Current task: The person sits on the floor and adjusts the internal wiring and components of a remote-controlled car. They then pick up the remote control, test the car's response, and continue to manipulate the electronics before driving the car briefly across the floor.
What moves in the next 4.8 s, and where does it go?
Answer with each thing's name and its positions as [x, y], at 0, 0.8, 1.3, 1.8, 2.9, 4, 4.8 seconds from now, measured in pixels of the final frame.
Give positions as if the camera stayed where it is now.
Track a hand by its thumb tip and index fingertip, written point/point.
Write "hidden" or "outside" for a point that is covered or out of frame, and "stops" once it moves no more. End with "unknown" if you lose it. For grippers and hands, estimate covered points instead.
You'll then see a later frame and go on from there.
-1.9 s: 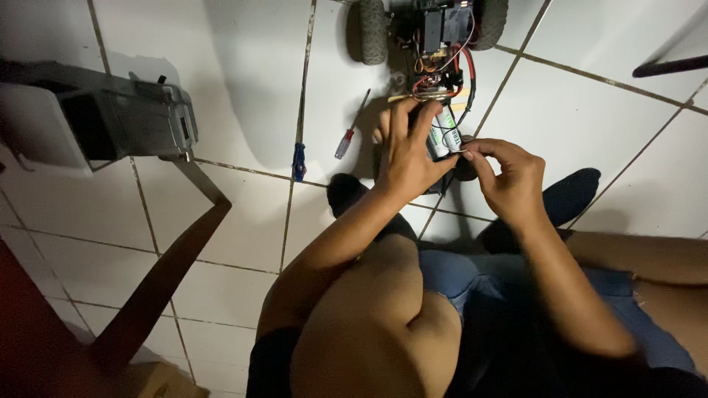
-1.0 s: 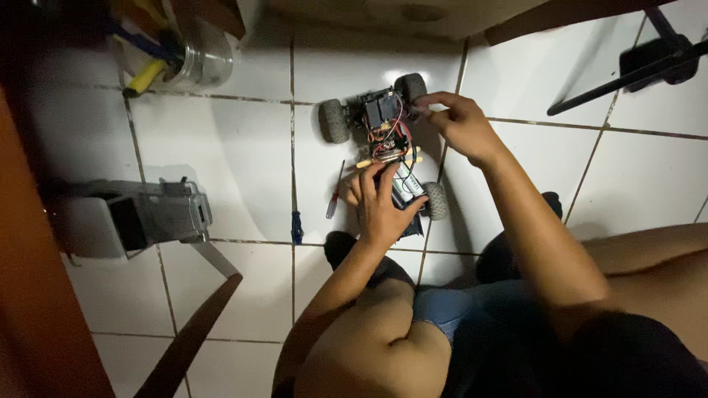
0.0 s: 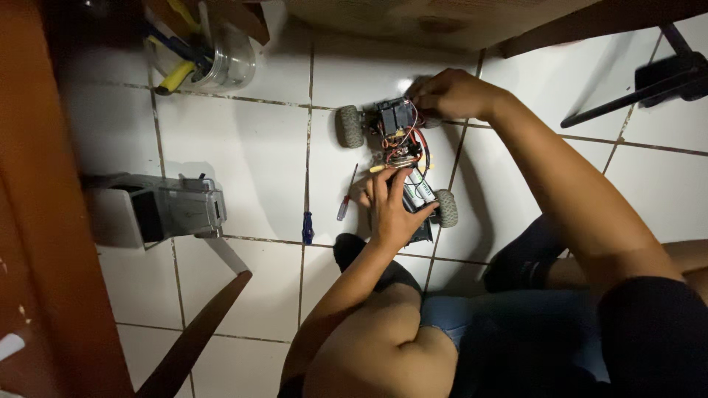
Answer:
remote-controlled car chassis: [404, 157] [395, 158] [391, 160] [392, 155] [403, 194] [404, 205] [394, 241]
left hand: [434, 206]/[410, 170] [436, 206]/[414, 170] [437, 205]/[413, 170] [434, 208]/[399, 170] [423, 210]/[389, 171] [426, 208]/[396, 169] [427, 205]/[399, 170]
right hand: [420, 103]/[416, 106] [419, 104]/[423, 105] [418, 105]/[429, 109] [419, 101]/[413, 101] [438, 175]/[431, 165] [434, 185]/[432, 181] [443, 161]/[439, 149]

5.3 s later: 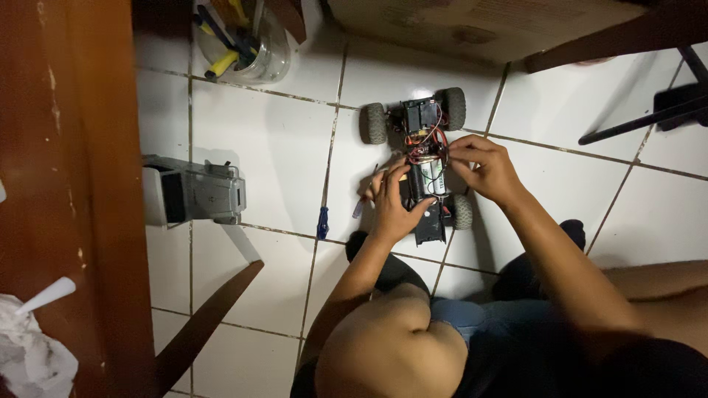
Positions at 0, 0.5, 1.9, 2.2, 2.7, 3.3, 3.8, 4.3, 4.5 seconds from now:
remote-controlled car chassis: [425, 163] [333, 141] stops
black pistol-grip remote control: hidden hidden hidden outside [265, 185] [318, 178] [298, 223] [322, 212] [374, 212]
left hand: [432, 202]/[407, 167] [407, 198]/[378, 167] unknown
right hand: [452, 163]/[446, 153] [523, 174]/[525, 137] [397, 158]/[396, 118] [392, 150]/[389, 103] [450, 138]/[455, 84] [479, 138]/[496, 82] [482, 149]/[506, 91] [475, 157]/[509, 93] [449, 259]/[453, 174]

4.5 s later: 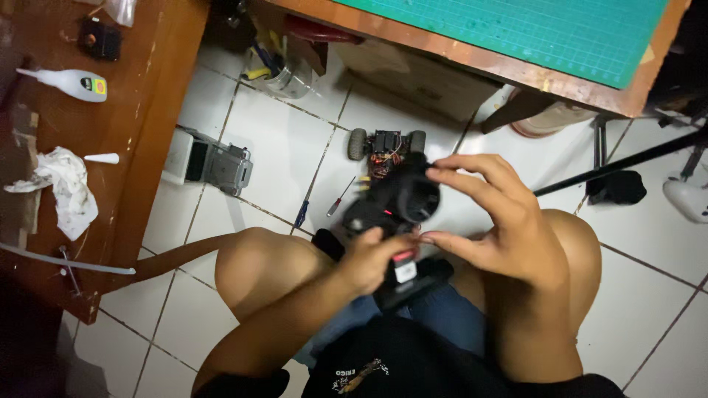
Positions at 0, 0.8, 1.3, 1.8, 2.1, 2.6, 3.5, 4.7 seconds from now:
black pistol-grip remote control: [396, 227] [429, 223] [431, 223] [431, 224] [432, 223] [432, 223] [444, 223] [448, 222]
left hand: [412, 236]/[414, 230] [452, 249]/[454, 241] [451, 250]/[452, 237] [454, 252]/[450, 240] [452, 251]/[451, 238] [453, 251]/[452, 235] [463, 249]/[456, 248] [464, 250]/[462, 244]
right hand: [432, 236]/[438, 175] [453, 227]/[459, 175] [457, 230]/[461, 177] [457, 229]/[461, 178] [457, 228]/[462, 177] [458, 229]/[461, 177] [467, 233]/[474, 184] [469, 231]/[483, 182]

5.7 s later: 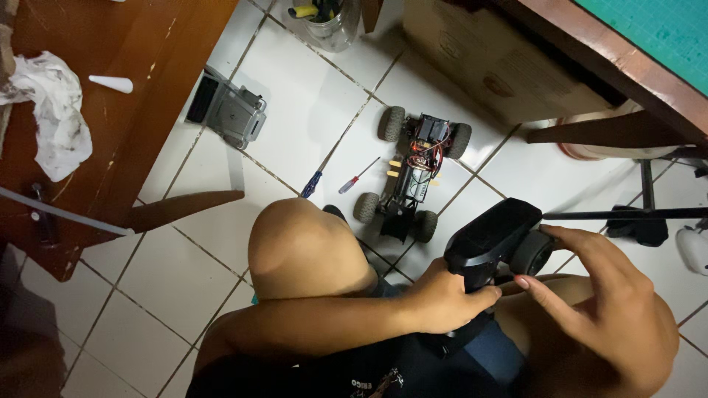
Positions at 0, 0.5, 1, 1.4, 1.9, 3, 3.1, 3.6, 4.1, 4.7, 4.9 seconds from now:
black pistol-grip remote control: [491, 258] [491, 260] [489, 259] [494, 259] [361, 222] [277, 189] [276, 189] [276, 189] [274, 197] stops
left hand: [496, 295]/[486, 291] [500, 294]/[491, 284] [500, 294]/[504, 271] [504, 295]/[490, 286] [395, 250]/[396, 256] [297, 197]/[293, 178] [297, 196]/[294, 179] [299, 196]/[295, 175] [296, 204]/[292, 189] [295, 210]/[294, 211] [294, 211]/[295, 212]
right hand: [522, 280]/[554, 233] [520, 282]/[552, 236] [517, 283]/[551, 236] [523, 279]/[556, 230] [574, 322]/[606, 272] [373, 130]/[369, 126] [374, 130]/[372, 120] [373, 126]/[369, 125] [359, 136]/[354, 138] [349, 122]/[341, 129] [349, 116]/[340, 124]

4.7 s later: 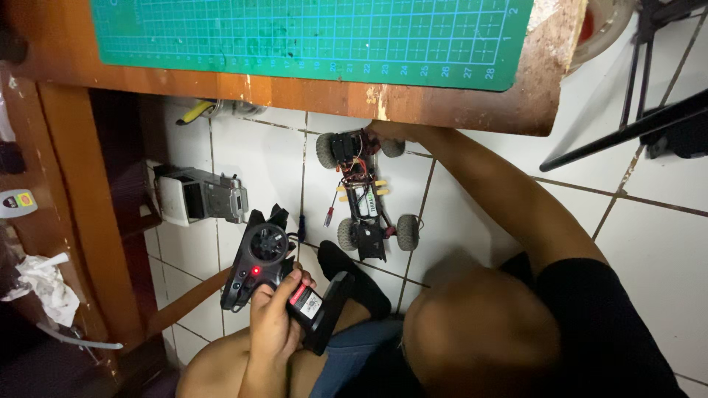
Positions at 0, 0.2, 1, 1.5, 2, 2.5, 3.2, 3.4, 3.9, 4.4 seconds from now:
black pistol-grip remote control: [277, 274] [277, 275] [277, 274] [279, 274] [290, 269] [285, 274] [286, 273] [286, 273] [281, 274] [146, 303]
left hand: [296, 274]/[301, 272] [296, 274]/[302, 272] [296, 274]/[300, 271] [298, 275]/[302, 272] [311, 271]/[312, 265] [310, 273]/[312, 268] [312, 273]/[315, 268] [313, 273]/[315, 270] [306, 273]/[309, 267] [191, 304]/[199, 293]
right hand: [371, 140]/[371, 148] [368, 134]/[367, 144] [364, 130]/[368, 138] [365, 132]/[369, 140] [379, 121]/[388, 123] [384, 129]/[396, 130] [380, 125]/[391, 128] [387, 128]/[399, 129] [385, 126]/[397, 130] [411, 114]/[421, 117]

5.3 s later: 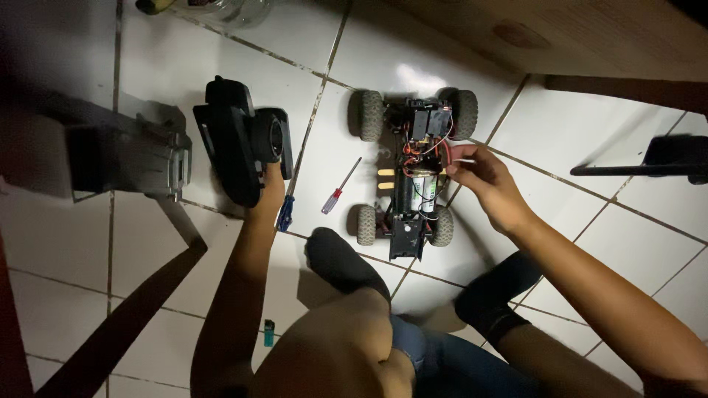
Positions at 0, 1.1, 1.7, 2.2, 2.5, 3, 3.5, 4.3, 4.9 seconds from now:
black pistol-grip remote control: [243, 142] [257, 149] stops
left hand: [275, 150]/[251, 134] [291, 150]/[270, 132] [308, 218]/[280, 207] [383, 173]/[381, 159] [384, 166]/[384, 158] [400, 166]/[402, 154] [403, 165]/[404, 151] [408, 161]/[404, 145] [401, 162]/[396, 143]
right hand: [452, 173]/[448, 159] [437, 172]/[435, 156] [436, 164]/[437, 150] [428, 169]/[418, 147] [426, 165]/[421, 150] [426, 166]/[423, 152] [425, 165]/[424, 151] [434, 164]/[433, 146] [461, 125]/[458, 116]

